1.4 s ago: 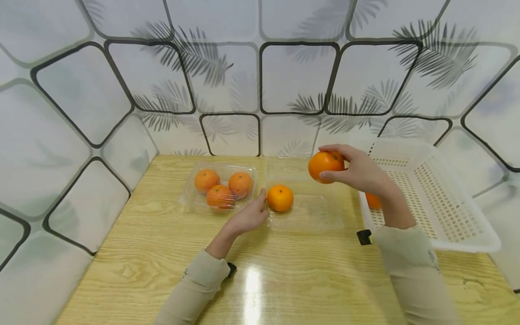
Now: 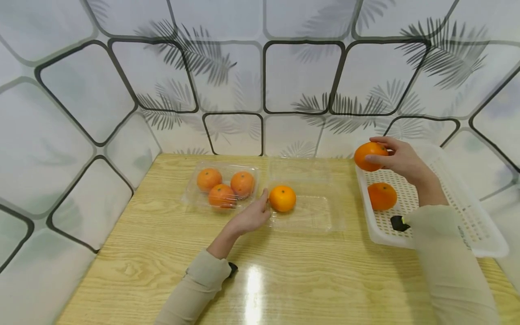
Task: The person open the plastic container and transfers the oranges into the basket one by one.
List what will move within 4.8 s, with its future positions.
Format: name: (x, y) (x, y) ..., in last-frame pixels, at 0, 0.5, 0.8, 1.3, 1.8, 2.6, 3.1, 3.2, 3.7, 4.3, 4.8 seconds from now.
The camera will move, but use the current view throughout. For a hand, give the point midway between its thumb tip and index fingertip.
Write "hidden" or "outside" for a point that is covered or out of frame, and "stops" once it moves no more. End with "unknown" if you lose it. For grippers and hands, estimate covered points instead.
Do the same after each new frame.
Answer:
orange: (371, 156) (383, 157) (387, 163) (383, 167) (381, 170) (377, 176) stops
right hand: (367, 149) (380, 148) (383, 152) (379, 157) (377, 160) (370, 167) (371, 166) (371, 165) (377, 159) (386, 144) (385, 137)

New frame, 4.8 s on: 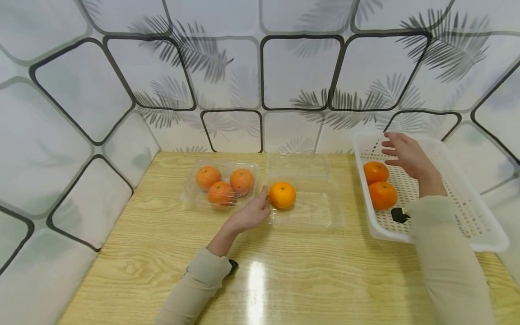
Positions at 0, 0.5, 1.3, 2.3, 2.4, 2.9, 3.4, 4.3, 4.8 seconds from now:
right hand: (385, 132) (377, 130) (357, 132) (327, 163) (325, 165) (318, 173) (310, 181) (291, 196) (286, 199)

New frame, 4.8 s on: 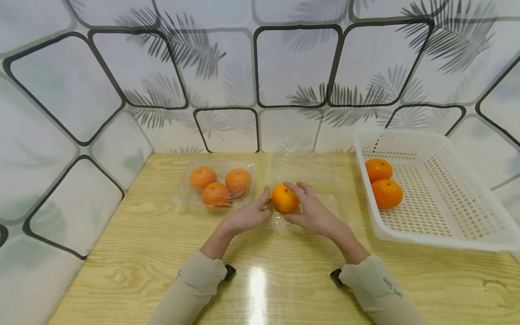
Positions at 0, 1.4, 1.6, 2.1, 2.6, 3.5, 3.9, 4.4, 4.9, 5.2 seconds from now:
lighter orange: (285, 198) (288, 209) (290, 211) (291, 210) (299, 198) (328, 176) (350, 167) (381, 162) (401, 158) (416, 152)
right hand: (284, 200) (286, 215) (288, 216) (290, 214) (296, 201) (321, 176) (342, 169) (374, 161) (397, 152) (410, 145)

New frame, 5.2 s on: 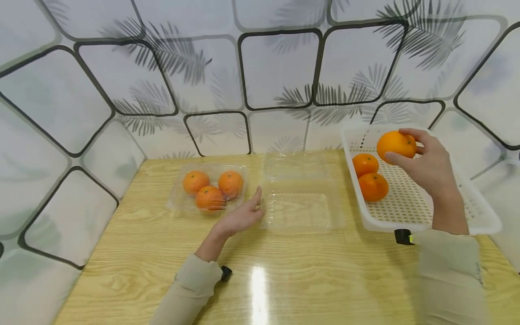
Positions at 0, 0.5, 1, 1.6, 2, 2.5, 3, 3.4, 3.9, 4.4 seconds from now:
lighter orange: (396, 147) (400, 146) (390, 139) (390, 150) (390, 157) (395, 166) (394, 177) stops
right hand: (391, 140) (394, 138) (388, 130) (384, 142) (386, 149) (389, 159) (387, 172) (387, 162) (386, 154) (388, 154)

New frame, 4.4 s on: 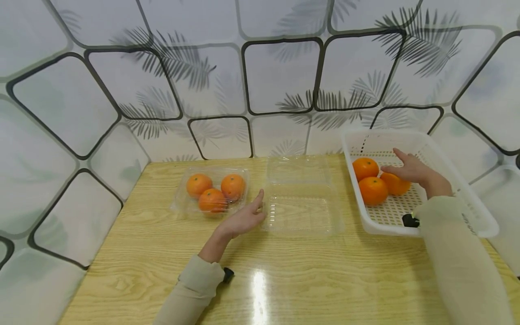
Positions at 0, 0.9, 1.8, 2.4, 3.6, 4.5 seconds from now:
right hand: (388, 158) (387, 141) (374, 134) (367, 136) (334, 167) (309, 187)

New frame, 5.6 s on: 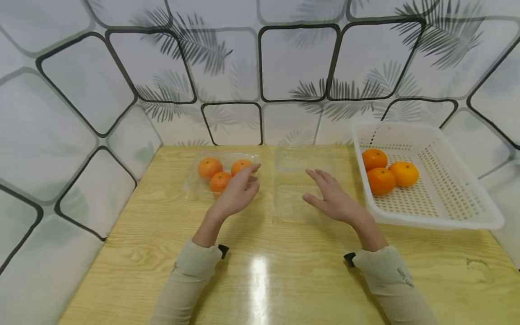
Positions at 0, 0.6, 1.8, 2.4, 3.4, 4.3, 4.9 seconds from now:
left hand: (260, 172) (250, 171) (204, 160) (199, 161) (190, 164) (198, 176) (200, 177)
right hand: (306, 183) (285, 185) (251, 190) (245, 185) (243, 184) (238, 191) (243, 192)

